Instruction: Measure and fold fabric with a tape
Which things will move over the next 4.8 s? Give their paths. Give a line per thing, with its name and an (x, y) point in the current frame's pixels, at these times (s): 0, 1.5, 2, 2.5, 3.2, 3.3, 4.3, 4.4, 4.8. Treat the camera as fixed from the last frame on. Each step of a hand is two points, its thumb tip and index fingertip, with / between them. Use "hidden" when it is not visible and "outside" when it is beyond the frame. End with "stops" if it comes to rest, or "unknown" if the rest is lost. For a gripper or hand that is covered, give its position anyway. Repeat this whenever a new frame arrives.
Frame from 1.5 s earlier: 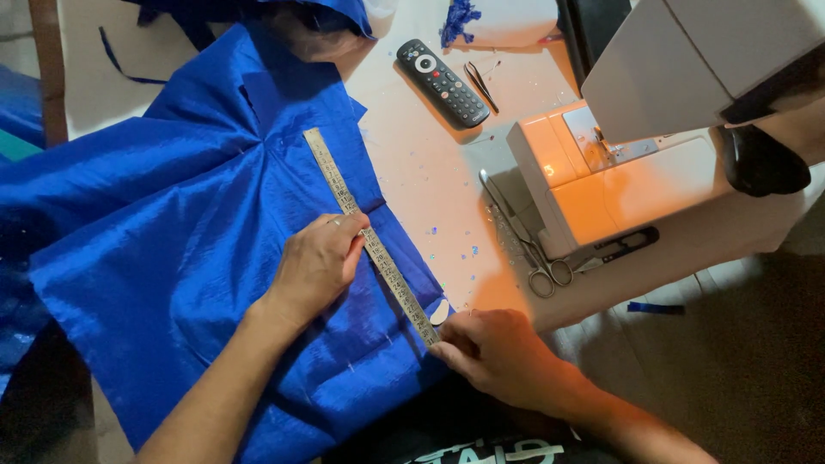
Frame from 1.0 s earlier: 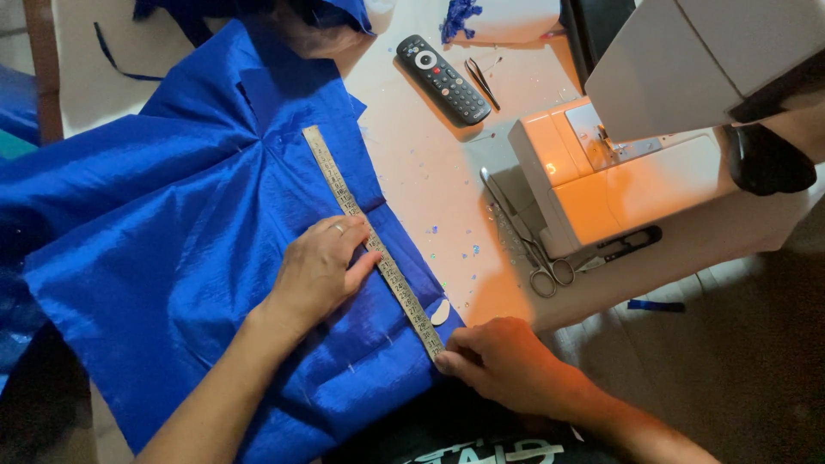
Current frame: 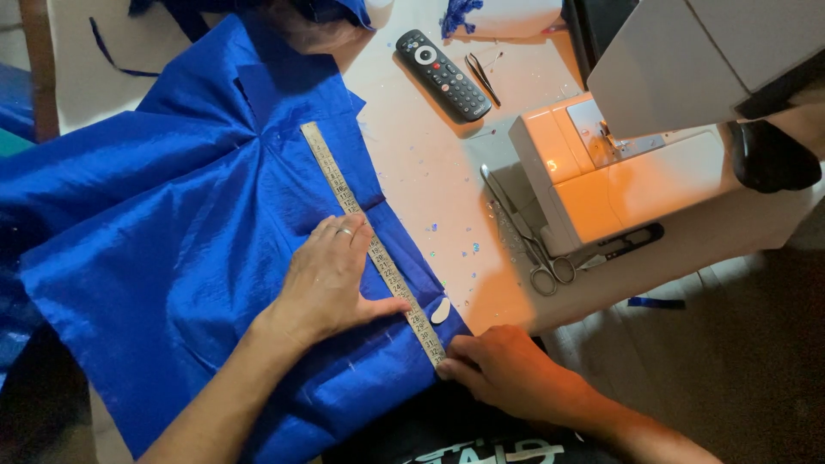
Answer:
white tailor's chalk: (441, 311) (430, 289) hidden hidden hidden (398, 200) (393, 190) stops
left hand: (411, 311)/(370, 231) (421, 326)/(370, 233) stops
right hand: (440, 369)/(465, 372) (430, 293)/(437, 280) (403, 236)/(399, 217) (392, 226)/(385, 215) (392, 212)/(397, 209) (399, 199)/(403, 192) (398, 196)/(392, 182) stops

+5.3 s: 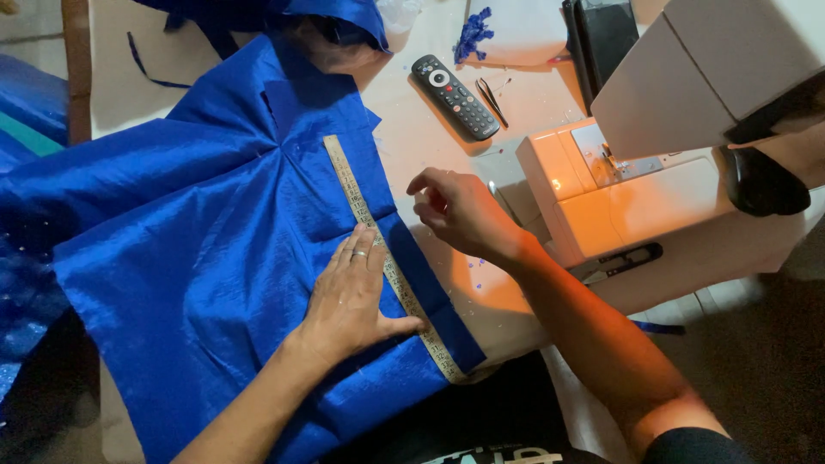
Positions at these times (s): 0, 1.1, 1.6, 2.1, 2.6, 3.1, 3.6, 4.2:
right hand: (416, 209)/(411, 193) (393, 247)/(397, 246) (396, 253)/(402, 254) (406, 267)/(408, 265) (403, 270)/(413, 271) (425, 297)/(429, 292) (418, 301)/(424, 297) (425, 314)/(434, 312)

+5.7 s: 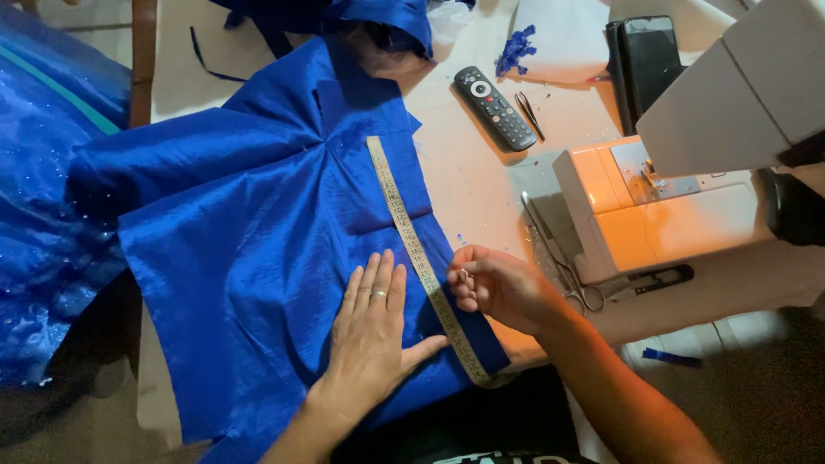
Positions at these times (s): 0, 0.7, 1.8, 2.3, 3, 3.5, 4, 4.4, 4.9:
measuring tape: (420, 262) (417, 258) (467, 249) (518, 237) (501, 249) (503, 248) (496, 248) (497, 250) (516, 276)
blue satin fabric piece: (297, 245) (298, 237) (327, 240) (320, 242) (316, 236) stops
left hand: (447, 343)/(401, 266) (222, 311)/(149, 306) (202, 306)/(196, 345) (212, 296)/(216, 310) (184, 289)/(193, 272) (178, 286)/(191, 264) (171, 284)/(196, 267) (170, 284)/(195, 267) (184, 293)/(184, 268)
right hand: (462, 264)/(458, 270) (390, 218)/(421, 209) (458, 243)/(476, 245) (492, 197)/(492, 209) (451, 163)/(447, 176) (434, 187)/(452, 207) (435, 172)/(447, 191) (435, 175)/(448, 192) (431, 189)/(455, 197)

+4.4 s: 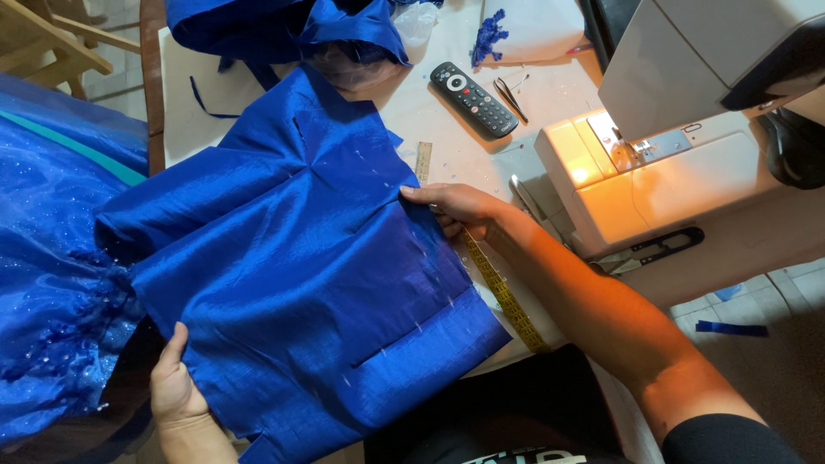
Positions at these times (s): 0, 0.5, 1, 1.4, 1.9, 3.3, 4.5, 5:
measuring tape: (476, 253) (499, 277) (504, 283) stops
left hand: (180, 323)/(203, 303) (193, 330)/(194, 306) (193, 326)/(196, 309) (187, 324)/(187, 306) (345, 264)/(336, 244) (180, 321)/(118, 313) (171, 315)/(181, 309) (191, 313)/(124, 309)
right hand: (402, 188)/(420, 202) (403, 202)/(428, 206) (407, 210)/(437, 206) (403, 219)/(435, 211) (411, 219)/(429, 214) (408, 222)/(424, 212) (415, 210)/(434, 214) (411, 213)/(443, 212)

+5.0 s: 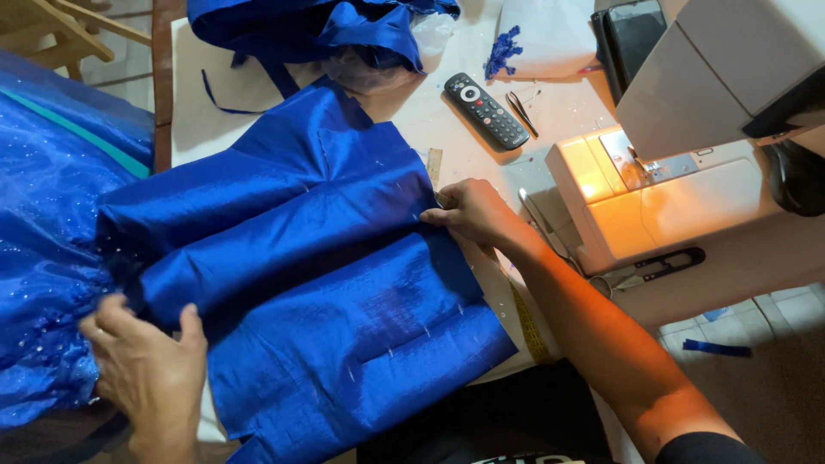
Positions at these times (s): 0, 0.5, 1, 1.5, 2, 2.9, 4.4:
measuring tape: (517, 293) (520, 297) (430, 195) (424, 174) (392, 186) (383, 198) (395, 194)
left hand: (196, 306)/(129, 297) (398, 208)/(380, 175) (407, 211)/(376, 177) (402, 218)/(371, 179) (362, 243)/(341, 206) (200, 327)/(179, 319) (346, 262)/(341, 255)
right hand: (421, 217)/(454, 218) (424, 208)/(446, 221) (432, 208)/(444, 210) (372, 191)/(385, 200) (363, 229)/(377, 217) (359, 244)/(374, 218) (364, 241)/(379, 215)

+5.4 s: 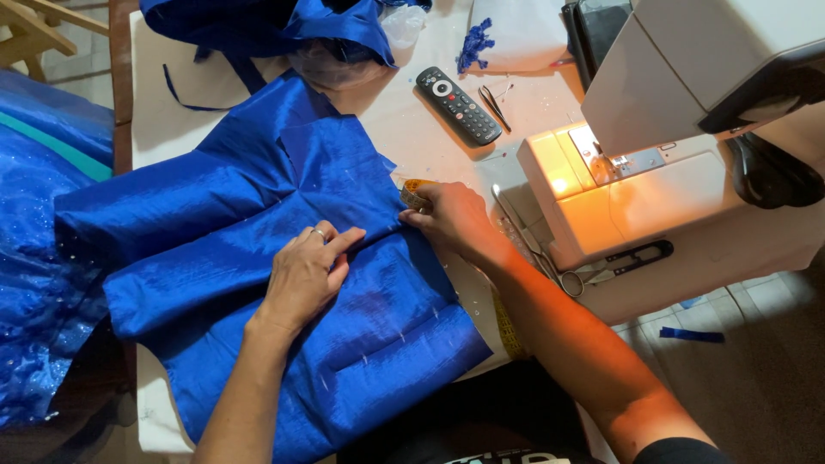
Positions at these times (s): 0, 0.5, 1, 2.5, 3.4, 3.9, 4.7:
measuring tape: (415, 195) (410, 193) (409, 184) (362, 177) (349, 197) (360, 224) (393, 252)
blue satin fabric piece: (277, 268) (273, 267) (258, 272) (264, 269) stops
left hand: (347, 259)/(357, 239) (385, 255)/(376, 233) (393, 271)/(389, 231) (380, 249)/(373, 240) (334, 199)/(355, 214) (352, 210)/(346, 204) (348, 204)/(346, 194)
right hand: (405, 212)/(425, 217) (402, 211)/(416, 212) (392, 197)/(406, 202) (354, 179)/(359, 202) (354, 218)/(348, 202) (367, 238)/(371, 215) (437, 315)/(435, 313)

